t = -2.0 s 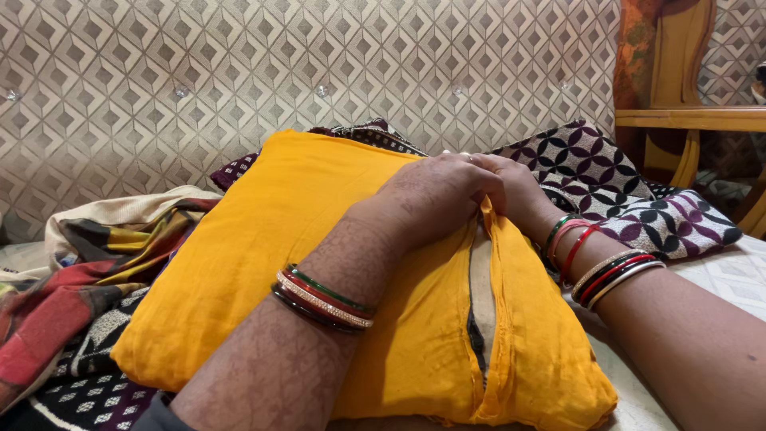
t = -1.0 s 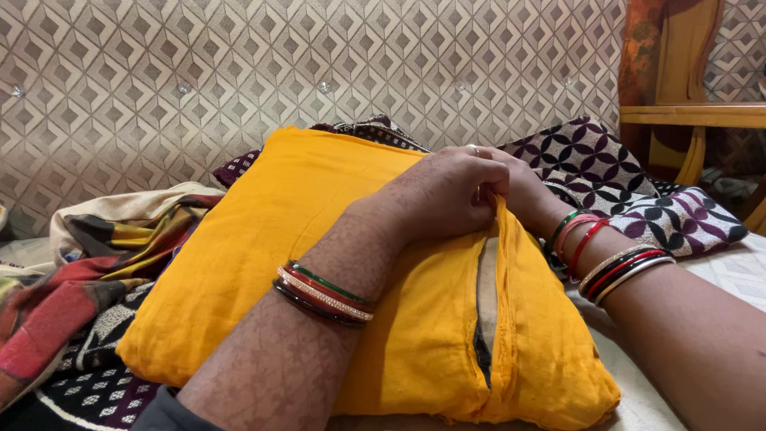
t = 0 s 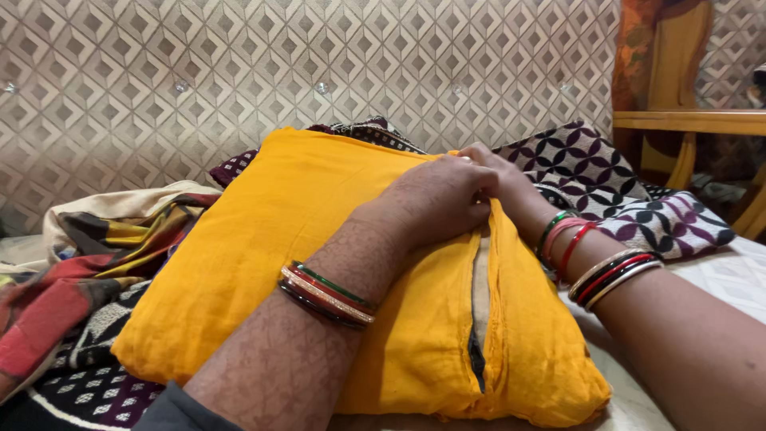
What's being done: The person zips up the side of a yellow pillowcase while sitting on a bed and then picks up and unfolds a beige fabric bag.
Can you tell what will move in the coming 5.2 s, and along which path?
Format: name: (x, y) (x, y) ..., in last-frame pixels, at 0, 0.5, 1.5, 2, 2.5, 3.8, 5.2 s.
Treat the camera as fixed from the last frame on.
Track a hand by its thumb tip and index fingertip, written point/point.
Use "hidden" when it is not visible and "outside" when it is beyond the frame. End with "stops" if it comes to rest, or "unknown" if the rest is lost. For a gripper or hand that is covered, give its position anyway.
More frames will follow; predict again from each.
left hand: (481, 211)/(485, 199) (495, 202)/(491, 197) (454, 300)/(481, 270) (470, 244)/(449, 192) (476, 249)/(476, 199) (443, 272)/(477, 222) (467, 242)/(483, 156)
right hand: (469, 172)/(455, 167) (483, 209)/(465, 193) (499, 280)/(498, 263) (470, 229)/(464, 206) (487, 246)/(478, 241) (447, 305)/(444, 294) (471, 216)/(462, 207)

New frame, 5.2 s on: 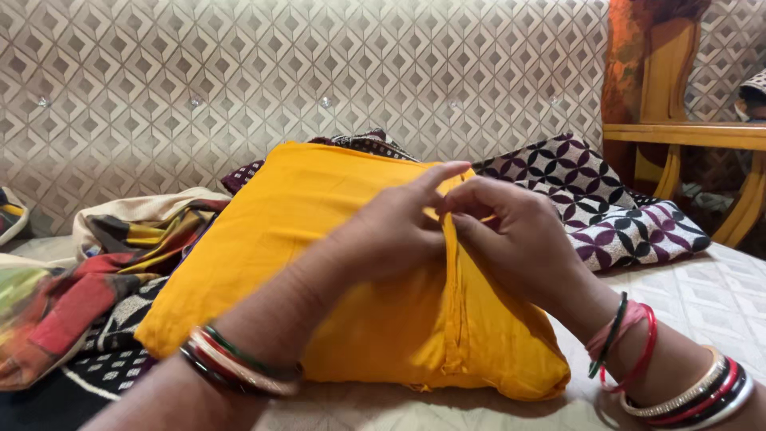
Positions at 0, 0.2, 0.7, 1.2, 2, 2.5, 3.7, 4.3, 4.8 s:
left hand: (450, 239)/(466, 163) (465, 230)/(450, 179) (444, 244)/(454, 227) (452, 240)/(453, 206) (445, 221)/(441, 212) (443, 233)/(440, 221) (465, 191)/(455, 201) (429, 195)/(433, 193) (375, 186)/(346, 166)
right hand: (455, 216)/(448, 209) (451, 224)/(448, 206) (474, 222)/(453, 193) (480, 186)/(470, 186) (468, 210)/(449, 190) (468, 186)/(458, 179) (457, 185)/(450, 177) (456, 177)/(448, 175) (437, 189)/(435, 181)

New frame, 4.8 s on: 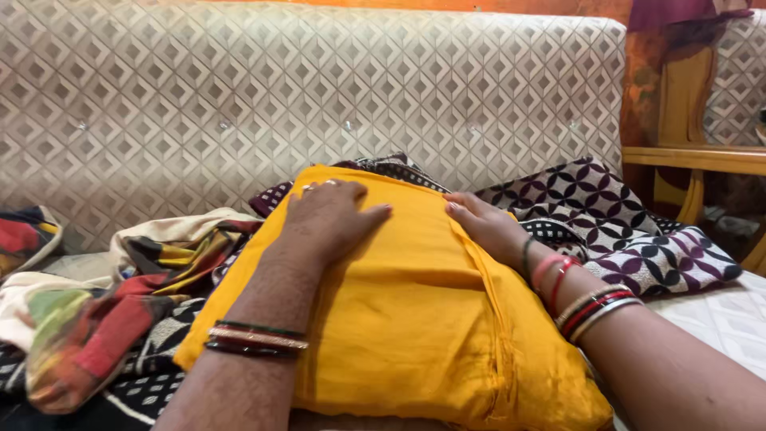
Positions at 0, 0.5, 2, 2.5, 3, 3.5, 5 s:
yellow pillow in zippered pillowcase: (389, 297) (400, 296) (593, 305) (588, 310) (656, 278) stops
beige fabric cover with multicolored print: (120, 291) (120, 291) (120, 291) (120, 291) (122, 301) (107, 290) (326, 229)
left hand: (392, 209)/(363, 188) (298, 212)/(273, 204) (478, 263)/(448, 235) (477, 285)/(464, 268) (261, 247)/(256, 234) (175, 275)/(144, 241) (208, 208)/(219, 192)
right hand: (453, 210)/(449, 202) (498, 224)/(506, 221) (626, 219)/(634, 215) (531, 225)/(546, 230) (260, 299)/(258, 250) (231, 335)/(240, 284) (419, 207)/(405, 170)

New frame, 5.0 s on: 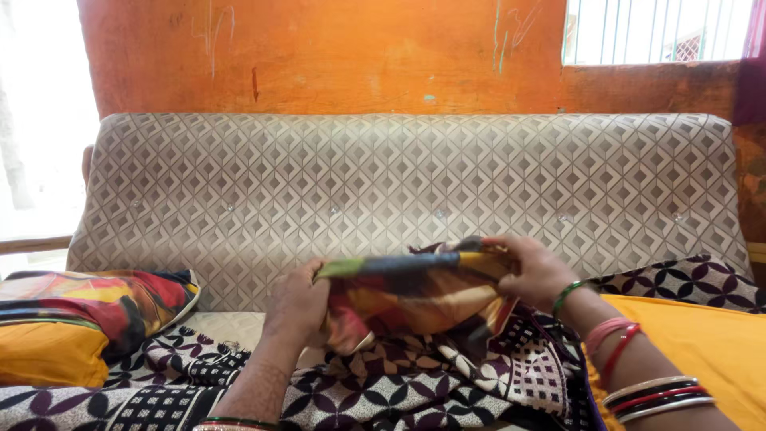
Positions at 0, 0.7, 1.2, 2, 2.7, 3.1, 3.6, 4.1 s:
beige fabric cover with multicolored print: (413, 297) (406, 282) (403, 290) (405, 218) (419, 208) (429, 332) (434, 331) (438, 363)
left hand: (322, 274)/(329, 261) (268, 254)/(279, 230) (248, 253)/(246, 251) (309, 249)/(268, 196) (291, 226)/(276, 180) (259, 238)/(281, 244) (362, 331)/(338, 309) (348, 280)/(336, 262)
right hand: (498, 281)/(484, 247) (535, 225)/(530, 209) (549, 237)/(544, 232) (570, 227)/(564, 185) (577, 199)/(576, 164) (596, 235)/(570, 239) (510, 353)/(487, 309) (513, 273)/(509, 286)

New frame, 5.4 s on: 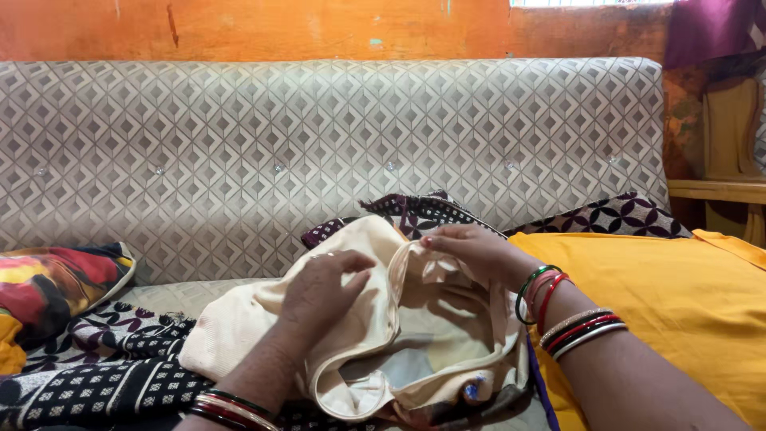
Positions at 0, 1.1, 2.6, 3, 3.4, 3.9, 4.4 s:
beige fabric cover with multicolored print: (377, 329) (387, 322) (414, 340) (414, 332) (423, 320) (400, 333) (402, 328)
left hand: (368, 272)/(370, 267) (317, 265)/(323, 248) (399, 271)/(401, 259) (365, 242)/(379, 236) (360, 277)/(356, 266) (309, 285)/(303, 268) (312, 269)/(309, 265)
right hand: (429, 246)/(426, 250) (416, 260)/(408, 232) (403, 261)/(390, 232) (416, 246)/(429, 247) (468, 202)/(479, 194) (444, 245)/(434, 236) (452, 230)/(446, 217)

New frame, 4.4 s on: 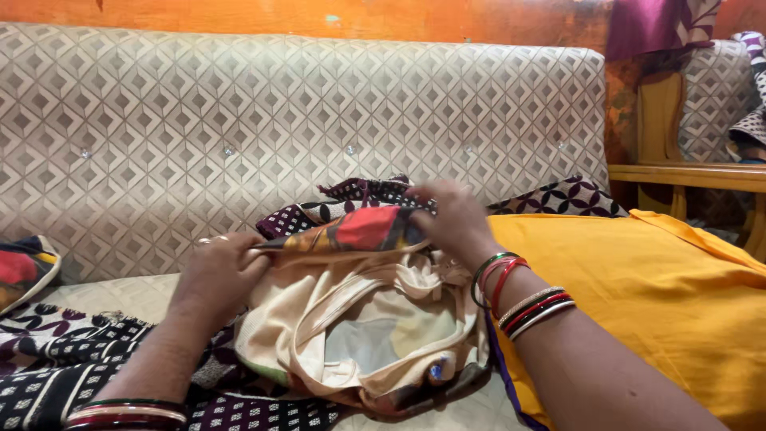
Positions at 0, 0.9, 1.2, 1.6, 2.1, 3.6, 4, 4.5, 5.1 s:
beige fabric cover with multicolored print: (365, 314) (355, 322) (360, 314) (378, 304) (357, 299) (365, 322) (357, 322) (352, 321) (349, 323)
left hand: (269, 257)/(266, 254) (269, 269)/(273, 266) (280, 265)/(275, 262) (281, 273)/(285, 265) (219, 241)/(217, 235) (342, 243)/(347, 255) (346, 261)/(348, 252) (343, 260)/(333, 260) (343, 257)/(337, 245)
right hand: (414, 213)/(408, 201) (392, 250)/(385, 238) (414, 218)/(413, 221) (472, 181)/(465, 172) (449, 186)/(443, 187) (359, 269)/(358, 255) (362, 262)/(362, 261) (364, 262)/(373, 268) (356, 257)/(358, 250)

